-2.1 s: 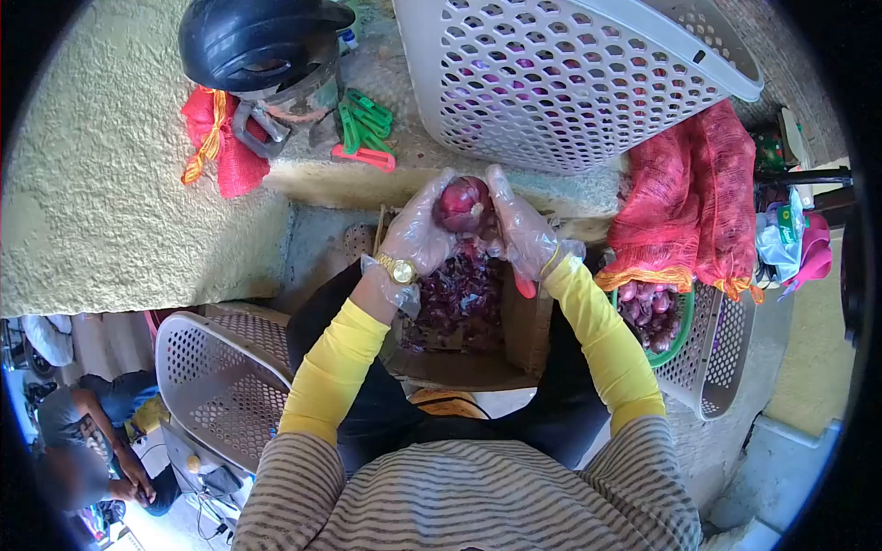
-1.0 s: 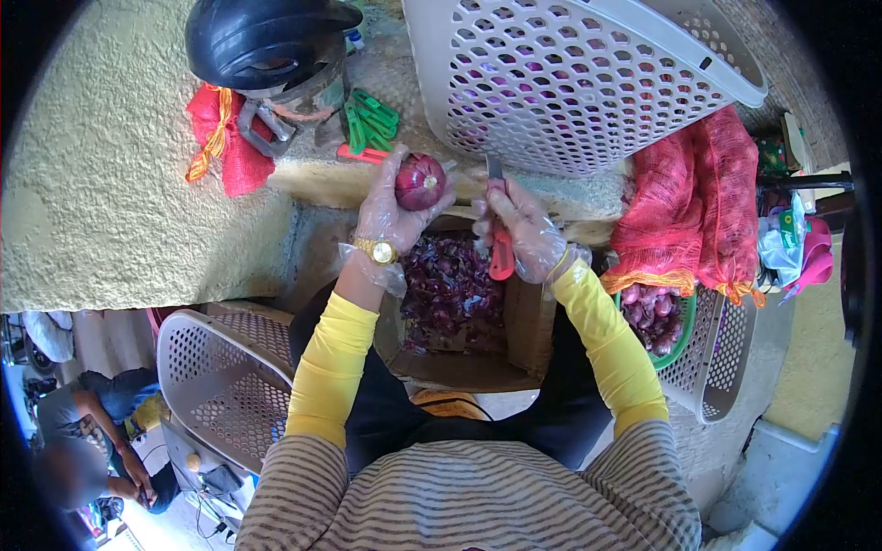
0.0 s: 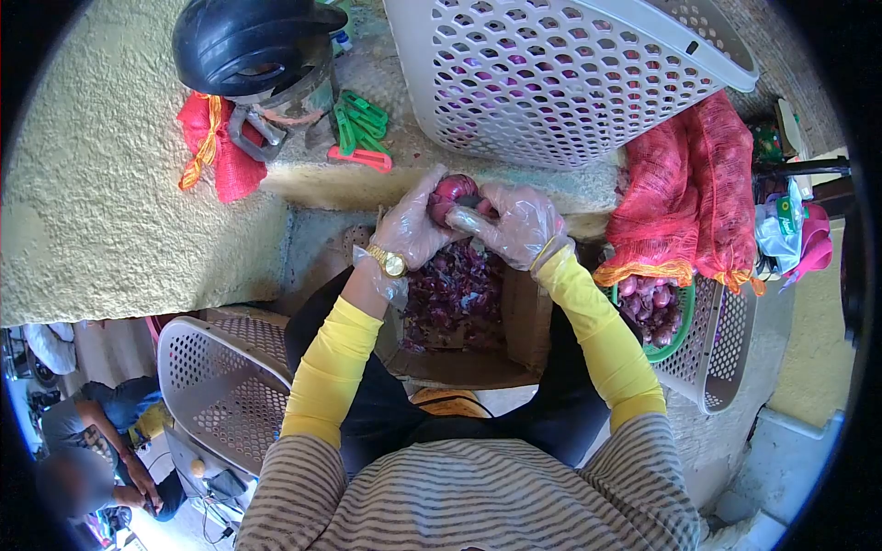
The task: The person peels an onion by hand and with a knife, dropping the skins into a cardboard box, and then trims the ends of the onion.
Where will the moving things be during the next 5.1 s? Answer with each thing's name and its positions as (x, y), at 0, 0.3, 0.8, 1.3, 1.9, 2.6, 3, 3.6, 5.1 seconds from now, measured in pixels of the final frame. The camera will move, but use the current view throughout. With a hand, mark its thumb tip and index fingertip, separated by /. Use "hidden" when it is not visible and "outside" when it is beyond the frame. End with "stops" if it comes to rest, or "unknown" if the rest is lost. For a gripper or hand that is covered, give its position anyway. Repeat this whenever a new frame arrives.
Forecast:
red onion: (452, 198) (452, 199) (445, 209) (446, 204) (448, 200) (431, 185) (432, 188) (447, 224) (449, 215)
small knife with pink handle: (493, 209) (492, 217) (494, 234) (489, 210) (486, 224) (493, 251) (484, 242) (498, 219) (500, 228)
left hand: (435, 166)/(463, 180) (439, 167)/(460, 176) (440, 175)/(460, 180) (433, 171)/(456, 177) (435, 161)/(451, 172) (413, 153)/(433, 158) (411, 153)/(442, 166) (428, 153)/(464, 205) (454, 163)/(470, 200)
right hand: (454, 221)/(482, 207) (457, 224)/(485, 220) (445, 268)/(480, 248) (446, 247)/(473, 196) (447, 239)/(484, 224) (444, 302)/(472, 277) (452, 281)/(473, 250) (469, 264)/(492, 215) (456, 254)/(494, 239)

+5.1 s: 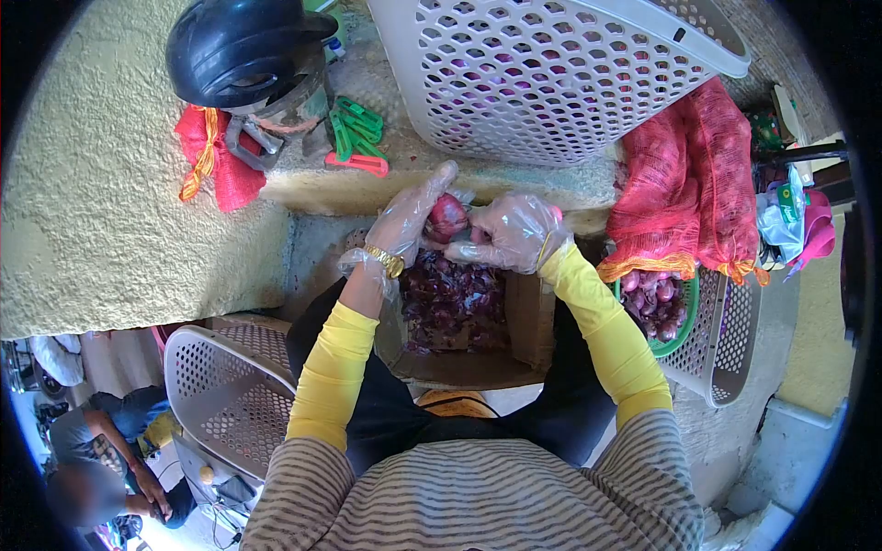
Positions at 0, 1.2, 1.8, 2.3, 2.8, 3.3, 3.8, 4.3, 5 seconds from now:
red onion: (445, 216) (459, 211) (466, 211) stops
small knife with pink handle: (496, 227) (506, 224) (511, 216) (509, 216) (514, 211) (517, 209) (517, 210) (512, 229) (515, 210)
left hand: (447, 164)/(466, 201) (456, 162)/(464, 208) (469, 167)/(472, 201) (466, 166)/(467, 196) (472, 173)/(469, 201) stops
right hand: (453, 255)/(491, 239) (462, 253)/(500, 231) (467, 240)/(506, 214) (467, 242)/(502, 218) (474, 234)/(516, 214) (478, 231)/(519, 213) (476, 228)/(516, 216) (471, 255)/(507, 244) (473, 248)/(507, 211)

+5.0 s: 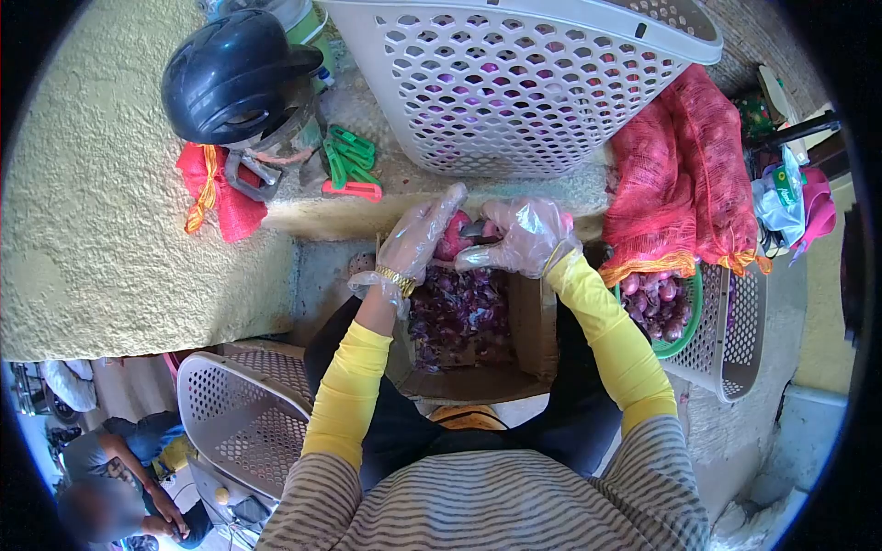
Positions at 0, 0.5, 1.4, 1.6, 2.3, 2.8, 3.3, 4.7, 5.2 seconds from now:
red onion: (453, 234) (448, 236) (425, 214) (429, 206) (437, 212) (405, 202) (397, 198) (454, 198) (442, 190)
small knife with pink handle: (502, 226) (500, 247) (497, 281) (495, 272) (486, 207) (476, 237) (475, 245) (492, 231) (487, 226)
left hand: (456, 189)/(463, 221) (452, 187)/(461, 207) (411, 181)/(430, 190) (409, 176)/(430, 183) (412, 181)/(431, 176) (380, 176)/(396, 177) (367, 171)/(397, 167) (475, 218)/(454, 162) (457, 199)/(430, 164)
right hand: (463, 266)/(495, 227) (457, 280)/(491, 255) (453, 330)/(482, 304) (457, 317)/(476, 290) (443, 216)/(460, 211) (445, 244)/(454, 250) (452, 255)/(461, 264) (480, 180)/(466, 186) (472, 194)/(462, 181)

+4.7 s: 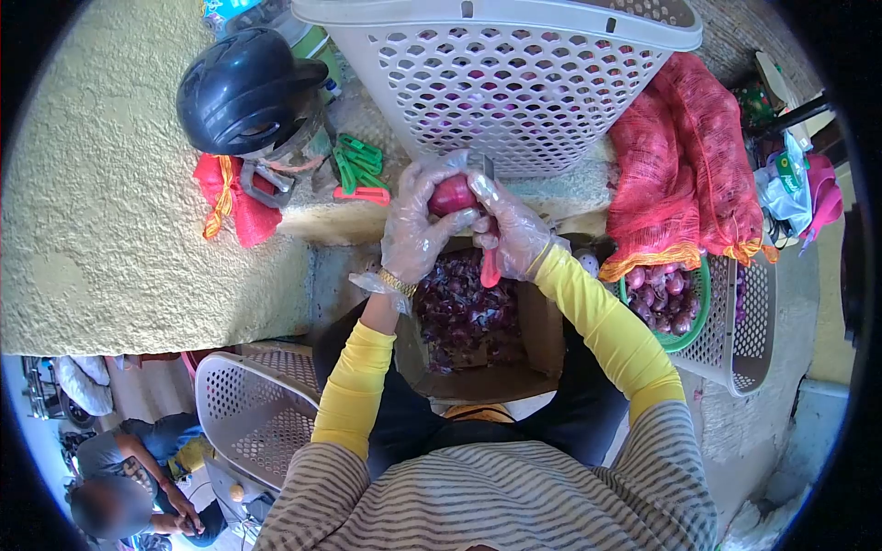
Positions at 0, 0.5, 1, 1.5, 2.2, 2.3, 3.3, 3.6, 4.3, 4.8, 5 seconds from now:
red onion: (452, 197) (440, 191) (435, 191) (432, 262) (463, 336) (468, 335) (479, 334) (475, 331) (465, 320) (450, 316) (450, 283)
small knife with pink handle: (489, 227) (484, 222) (495, 219) (505, 339) (520, 354) (521, 357) (511, 360) (509, 362) (507, 361) (528, 343) (517, 276)
left hand: (473, 215)/(451, 164) (454, 198)/(430, 167) (458, 199)/(430, 166) (464, 286)/(420, 221) (484, 352)/(459, 309) (488, 351)/(462, 308) (499, 347)/(475, 307) (496, 342)/(472, 307) (478, 327)/(457, 293) (420, 297)/(457, 283) (416, 250)/(456, 250)
right hand: (476, 180)/(464, 186) (468, 192)/(459, 181) (474, 189)/(463, 179) (508, 318)/(490, 306) (519, 386)/(529, 349) (519, 388)/(528, 352) (508, 390)/(521, 353) (507, 388)/(521, 352) (507, 387)/(516, 355) (528, 348)/(522, 323) (489, 304)/(508, 276)

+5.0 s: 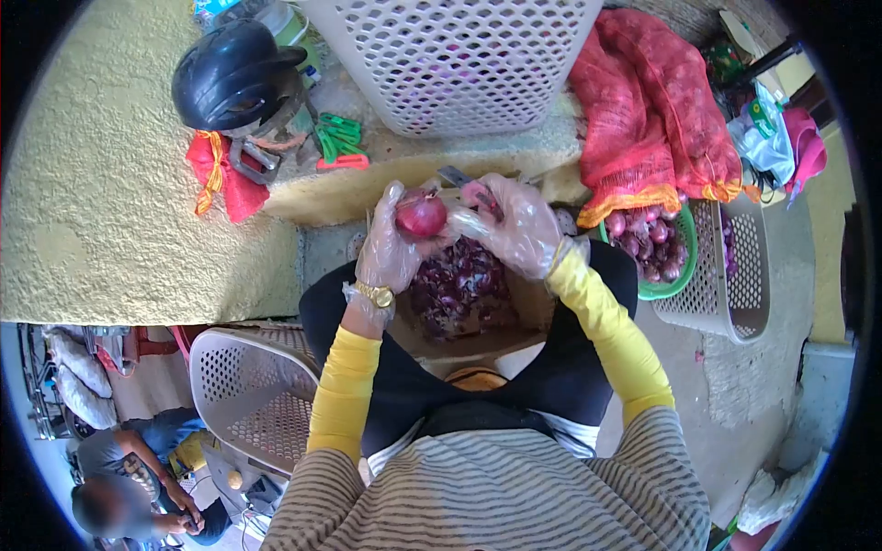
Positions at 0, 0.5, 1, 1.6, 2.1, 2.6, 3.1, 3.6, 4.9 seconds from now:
red onion: (420, 214) (424, 171) (433, 170) (440, 175) (419, 160) (410, 165) (425, 166) (421, 166) (360, 171)
small knife with pink handle: (481, 196) (467, 155) (475, 157) (478, 159) (474, 168) (468, 183) (461, 155) (457, 163) (451, 184)
left hand: (386, 182)/(425, 185) (400, 134)/(438, 147) (409, 130)/(450, 147) (423, 132)/(456, 152) (394, 126)/(421, 134) (387, 134)/(414, 137) (400, 139)/(429, 140) (387, 139)/(419, 140) (328, 154)/(359, 144)
right hand: (455, 219)/(474, 201) (434, 173)/(464, 164) (443, 174)/(476, 166) (449, 178)/(483, 168) (446, 162)/(462, 175) (444, 211)/(477, 195) (430, 181)/(467, 161) (426, 174)/(462, 173) (444, 190)/(434, 174)

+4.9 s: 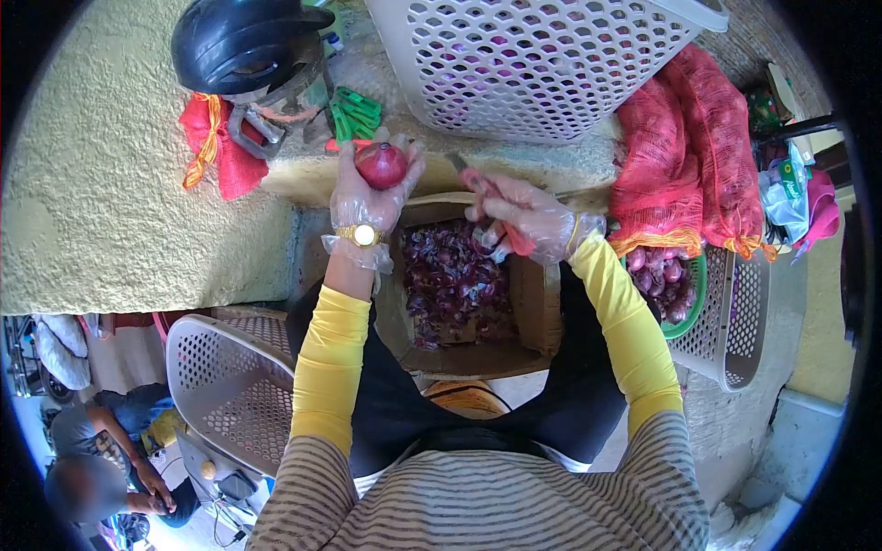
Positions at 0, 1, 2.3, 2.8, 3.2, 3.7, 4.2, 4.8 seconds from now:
red onion: (382, 165) (420, 172) (454, 182) (439, 177) (458, 185) (456, 186) (446, 178) (462, 186)
small knife with pink handle: (488, 200) (491, 170) (496, 192) (484, 228) (497, 180) (500, 205) (498, 182) (503, 183)
left hand: (346, 140)/(384, 133) (389, 142)/(422, 146) (426, 145)/(457, 156) (404, 138)/(436, 149) (430, 144)/(466, 160) (429, 146)/(458, 166) (405, 138)/(448, 155) (431, 139)/(481, 166)
right hand: (481, 208)/(468, 184) (494, 161)/(479, 173) (460, 199)/(495, 207) (457, 256)/(484, 231) (456, 212)/(497, 190) (458, 221)/(493, 207) (459, 218)/(493, 186) (466, 221)/(500, 187)

